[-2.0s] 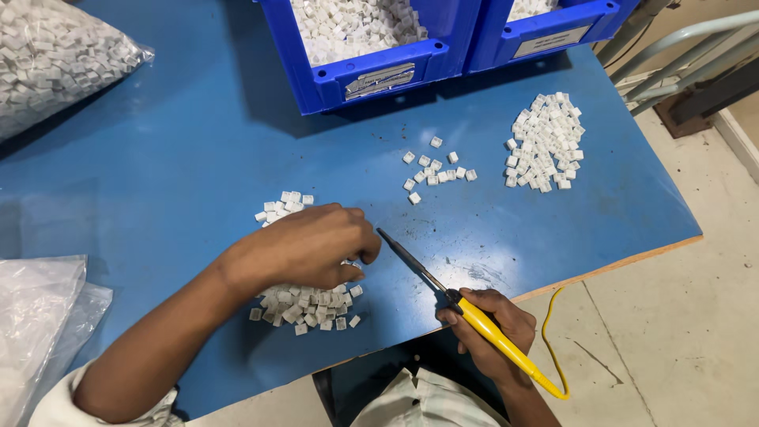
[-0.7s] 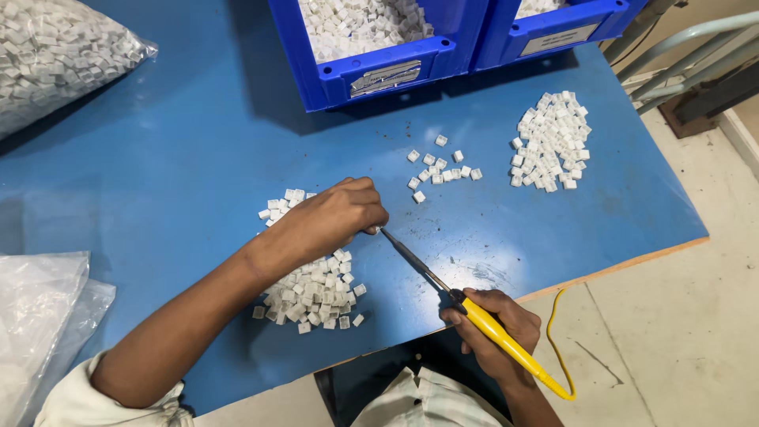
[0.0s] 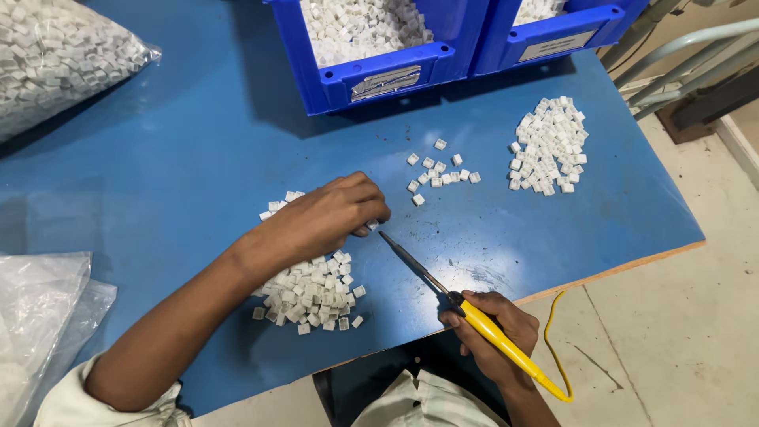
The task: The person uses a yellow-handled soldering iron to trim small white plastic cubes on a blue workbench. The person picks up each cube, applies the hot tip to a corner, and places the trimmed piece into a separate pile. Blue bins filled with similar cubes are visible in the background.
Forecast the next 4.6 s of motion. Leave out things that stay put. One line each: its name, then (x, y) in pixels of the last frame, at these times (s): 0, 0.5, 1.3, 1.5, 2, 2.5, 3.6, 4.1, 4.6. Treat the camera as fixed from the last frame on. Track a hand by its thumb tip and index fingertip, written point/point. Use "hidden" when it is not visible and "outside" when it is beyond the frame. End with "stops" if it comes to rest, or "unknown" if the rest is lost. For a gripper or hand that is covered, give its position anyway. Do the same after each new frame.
small white plastic cube: (372, 224) (376, 229) (378, 229) (373, 222) (419, 198) stops
small white plastic cube: hidden hidden hidden hidden hidden (362, 223) (377, 228) stops
left hand: (364, 228)/(383, 220) (370, 235)/(372, 227) (368, 229)/(378, 224) (360, 222)/(368, 216) (341, 253)/(347, 251) (363, 229)/(380, 212) (369, 229)/(377, 227) (371, 231)/(398, 218) (371, 236)/(379, 222)

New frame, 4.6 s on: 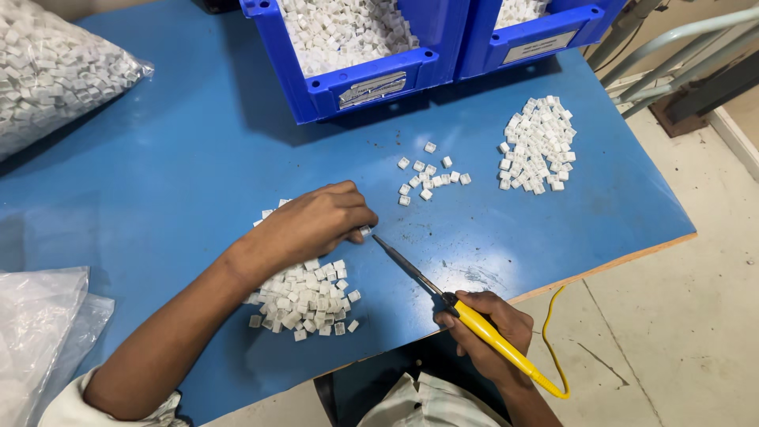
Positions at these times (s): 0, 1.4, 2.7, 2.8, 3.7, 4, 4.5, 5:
small white plastic cube: (365, 231) (366, 222) (398, 191) stops
small white plastic cube: hidden hidden hidden hidden (350, 214) (346, 220) (347, 219) (362, 226)
left hand: (364, 239)/(372, 225) (354, 246)/(346, 234) (346, 281)/(346, 272) (342, 281)/(340, 275) (348, 220)/(337, 218) (347, 231)/(350, 215) (346, 228)/(340, 219) (341, 226)/(355, 227)

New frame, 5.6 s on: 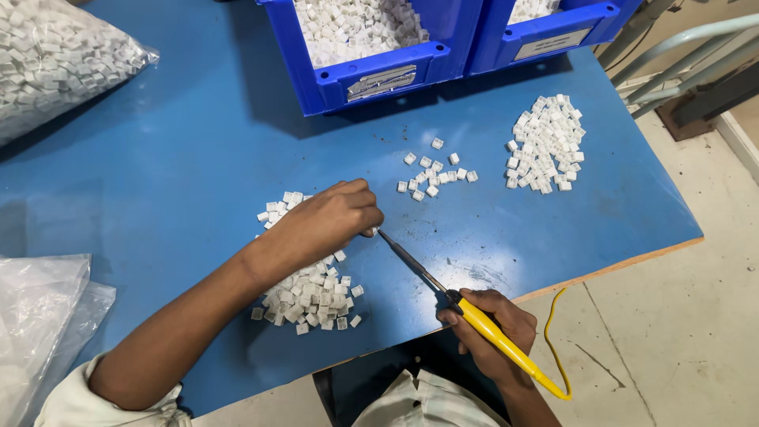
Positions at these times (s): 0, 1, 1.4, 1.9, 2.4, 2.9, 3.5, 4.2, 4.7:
small white plastic cube: (374, 230) (371, 224) (370, 223) (376, 231) (370, 221) (394, 170) stops
left hand: (367, 233)/(371, 229) (362, 224)/(390, 209) (370, 238)/(373, 221) (367, 234)/(375, 229) (371, 225)/(371, 219) (347, 274)/(348, 239) (364, 241)/(362, 229) (369, 231)/(370, 229) (367, 231)/(373, 227)

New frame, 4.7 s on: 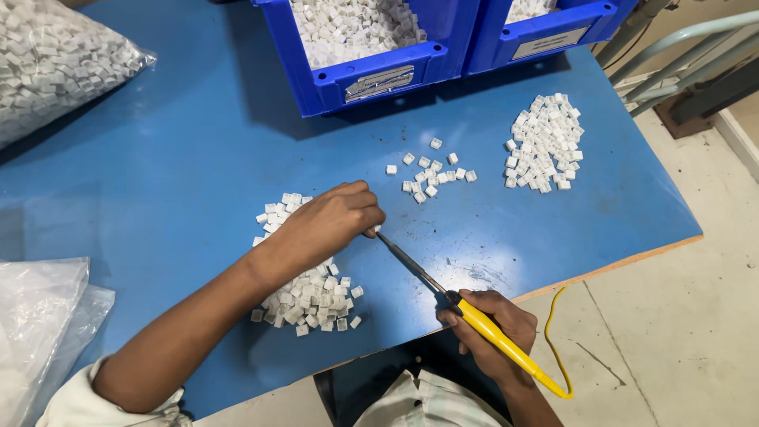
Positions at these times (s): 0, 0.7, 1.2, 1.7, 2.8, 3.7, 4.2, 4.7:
small white plastic cube: (376, 228) (375, 229) (374, 229) (378, 229) (392, 161) stops
small white plastic cube: hidden hidden hidden hidden hidden (360, 226) (359, 209) (359, 222)
left hand: (368, 231)/(374, 226) (349, 230)/(383, 222) (364, 229)/(372, 225) (363, 228)/(377, 224) (346, 339)/(358, 291) (359, 237)/(367, 223) (363, 213)/(365, 203) (360, 232)/(364, 217)

